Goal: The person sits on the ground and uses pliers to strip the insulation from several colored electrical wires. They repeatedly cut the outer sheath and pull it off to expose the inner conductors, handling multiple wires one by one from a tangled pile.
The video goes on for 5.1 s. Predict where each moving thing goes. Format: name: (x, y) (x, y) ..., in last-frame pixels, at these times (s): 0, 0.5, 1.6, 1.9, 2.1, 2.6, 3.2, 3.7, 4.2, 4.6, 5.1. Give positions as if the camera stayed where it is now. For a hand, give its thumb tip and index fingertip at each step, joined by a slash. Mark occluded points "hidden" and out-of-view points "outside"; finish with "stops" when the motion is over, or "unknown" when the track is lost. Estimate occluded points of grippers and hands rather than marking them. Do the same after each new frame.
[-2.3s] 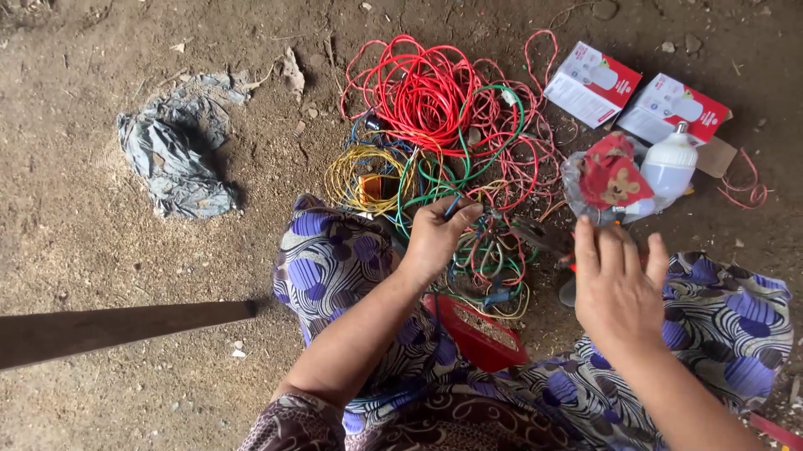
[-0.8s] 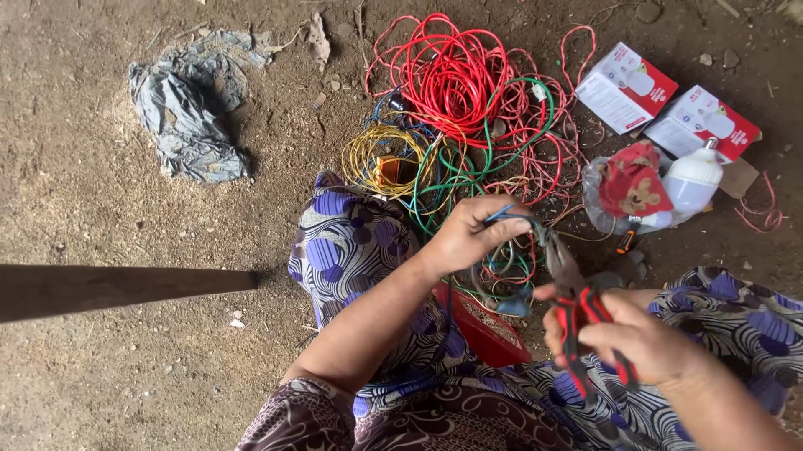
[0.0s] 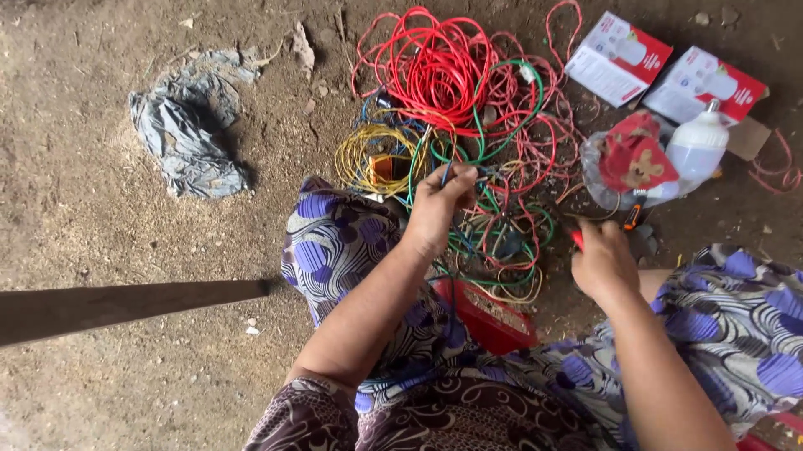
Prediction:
red and black pliers: (575, 236) (523, 236) (508, 248) stops
blue twisted wire: (447, 177) (460, 174) (475, 192) (473, 195) (471, 193) (480, 193) (485, 194) (479, 194) (471, 188) (480, 194) (428, 155)
short taped wire offcut: (483, 179) (493, 172) (516, 200) (517, 197) (516, 196) (521, 193) (505, 228) (497, 231) (504, 220) (499, 220) (480, 257)
left hand: (473, 171)/(475, 177) (484, 173)/(485, 171) (499, 191)/(497, 200) (495, 194)/(493, 202) (495, 196)/(491, 204) (505, 192)/(496, 203) (502, 175)/(490, 204) (490, 180)/(476, 202) (490, 176)/(482, 203) (505, 191)/(488, 211) (448, 148)/(440, 163)
right hand: (577, 257)/(579, 225) (526, 238)/(530, 233) (537, 207)/(539, 200) (547, 192)/(546, 191) (551, 181)/(548, 183) (552, 185)/(552, 188) (519, 244)/(544, 268) (504, 246)/(535, 266) (516, 230)/(535, 239) (500, 234)/(522, 255) (486, 269)/(511, 288)

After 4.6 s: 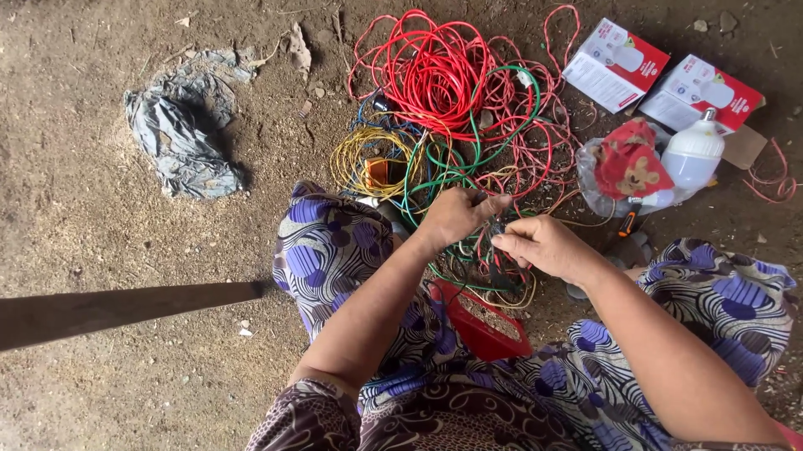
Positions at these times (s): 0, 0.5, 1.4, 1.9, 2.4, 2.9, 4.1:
blue twisted wire: (479, 203) (429, 163) (457, 183) (430, 166) (490, 206) (475, 233) (558, 205)
short taped wire offcut: (497, 229) (477, 266) (547, 189) (539, 195) (518, 220) (508, 208) hidden
left hand: (503, 201)/(487, 220) (449, 157)/(441, 171) (488, 187)/(482, 198) (451, 153)/(455, 167) (506, 209)/(504, 224) (478, 166)/(480, 200) (524, 239)/(517, 238)
right hand: (497, 243)/(518, 264) (483, 278)/(507, 297) (579, 186)/(564, 207) (560, 204)/(556, 215) (511, 236)/(519, 199) (536, 202)/(521, 193) (582, 178)/(567, 185)

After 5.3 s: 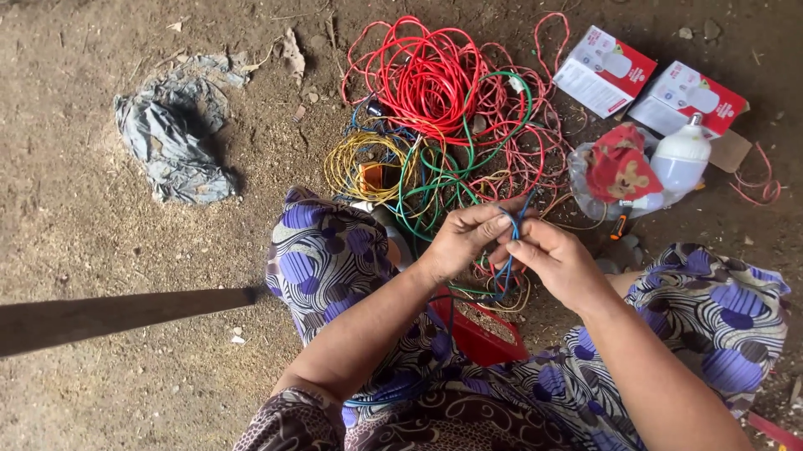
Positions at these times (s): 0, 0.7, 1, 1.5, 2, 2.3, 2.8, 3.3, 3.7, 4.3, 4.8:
blue twisted wire: (514, 234) (493, 215) (467, 209) (464, 217) (462, 204) (460, 199) (486, 207) (463, 205) (456, 209) (462, 203) (416, 178)
left hand: (510, 223)/(521, 219) (494, 188)/(494, 188) (454, 165)/(461, 147) (471, 180)/(484, 165) (463, 179)/(481, 158) (458, 177)/(475, 154) (502, 191)/(513, 193) (459, 167)/(473, 179) (437, 165)/(465, 174) (457, 173)/(471, 186) (406, 138)/(422, 143)
right hand: (509, 243)/(501, 244) (498, 256)/(486, 249) (479, 267)/(471, 267) (467, 277)/(463, 272) (456, 273)/(453, 279) (458, 271)/(450, 277) (485, 237)/(478, 256) (473, 251)/(458, 280) (483, 249)/(472, 265) (453, 281)/(448, 285) (462, 281)/(452, 272)

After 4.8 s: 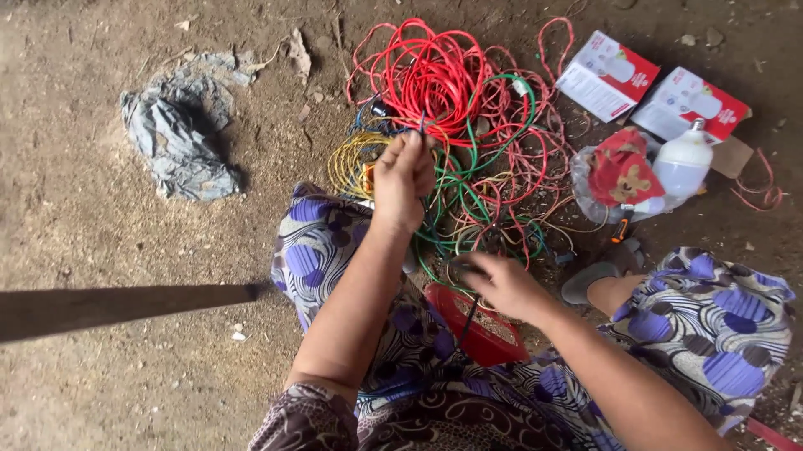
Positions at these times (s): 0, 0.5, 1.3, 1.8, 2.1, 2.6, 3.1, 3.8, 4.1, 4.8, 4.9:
red and black pliers: (502, 243) (502, 243) (502, 243) (502, 243) (505, 243) (536, 248) (512, 298) (511, 250) (518, 238) (520, 244) (522, 243)
blue twisted wire: (424, 175) (450, 215) (466, 200) (476, 172) (476, 173) (477, 212) (487, 255) (490, 217) (492, 213) (496, 223) (497, 223)
left hand: (417, 136)/(432, 142) (449, 156)/(467, 164) (467, 184)/(478, 200) (466, 165)/(481, 179) (482, 174)/(486, 180) (483, 208)/(492, 218) (491, 246)/(498, 255) (493, 220)/(499, 233) (496, 217)/(501, 229) (496, 227)/(499, 237) (496, 228)/(498, 237)
right hand: (464, 281)/(454, 271) (450, 272)/(447, 256) (569, 231)/(570, 220) (492, 271)/(513, 254) (497, 272)/(508, 260) (511, 271)/(513, 258) (496, 295)/(499, 272) (490, 265)/(492, 264) (484, 264)/(491, 260) (499, 264)/(497, 257) (499, 264)/(498, 258)

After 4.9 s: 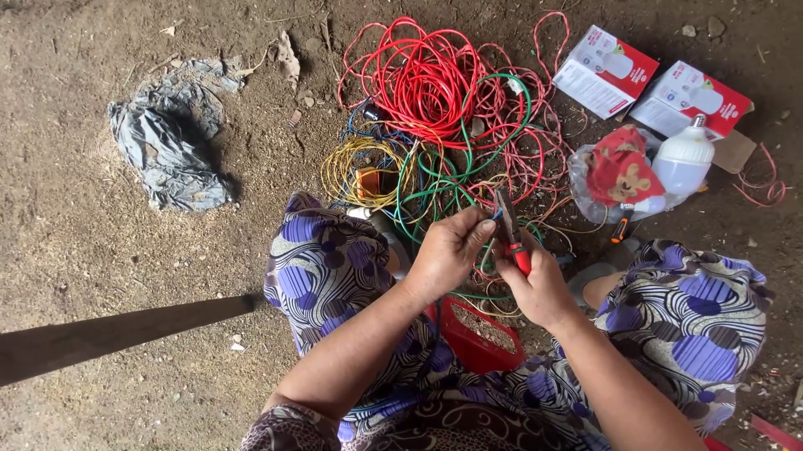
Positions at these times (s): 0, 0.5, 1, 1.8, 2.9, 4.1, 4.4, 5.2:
red and black pliers: (513, 242) (513, 239) (517, 248) (514, 245) (518, 250) (534, 290) (535, 285) (520, 270)
blue twisted wire: (491, 220) (493, 219) (491, 221) (483, 223) (485, 231) (444, 213) (426, 201) (445, 185)
left hand: (489, 225)/(492, 234) (492, 225)/(495, 234) (487, 217)/(491, 238) (486, 223)/(490, 233) (487, 221)/(490, 238) (441, 183)/(448, 185) (422, 181)/(428, 176) (439, 180)/(444, 175)
right hand: (496, 260)/(494, 254) (500, 264)/(498, 233) (505, 279)/(506, 275) (504, 268)/(506, 251) (497, 266)/(495, 248) (554, 306)/(550, 285) (534, 298)/(538, 293) (519, 271)/(530, 270)

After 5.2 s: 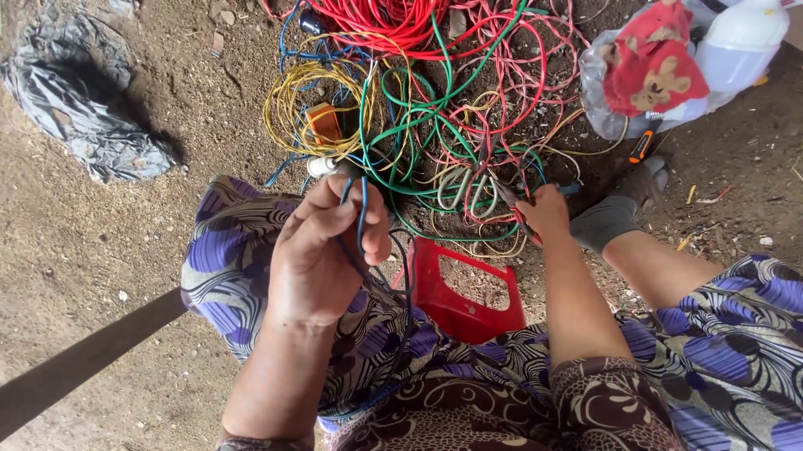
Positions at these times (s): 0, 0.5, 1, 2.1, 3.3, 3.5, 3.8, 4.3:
blue twisted wire: (359, 219) (358, 239) (371, 264) (382, 271) (368, 247) (363, 252) (373, 291) (401, 320)
metal scissors: (473, 183) (473, 183) (473, 183) (473, 183) (482, 204) (464, 230) (465, 362) (462, 378)
short taped wire offcut: hidden (528, 178) (639, 138) (610, 169) (610, 169) (610, 169) hidden hidden
left hand: (349, 211)/(354, 202) (346, 228)/(355, 217) (358, 238)/(363, 233) (374, 247)/(380, 243) (366, 260)/(373, 241) (373, 258)/(371, 233) (383, 296)/(381, 282) (422, 333)/(405, 320)
right hand: (521, 205)/(535, 201) (513, 188)/(512, 185) (676, 159)/(661, 163) (677, 187)/(685, 171) (474, 223)/(480, 228) (464, 234)/(472, 245) (469, 311)/(461, 287) (452, 343)/(471, 301)

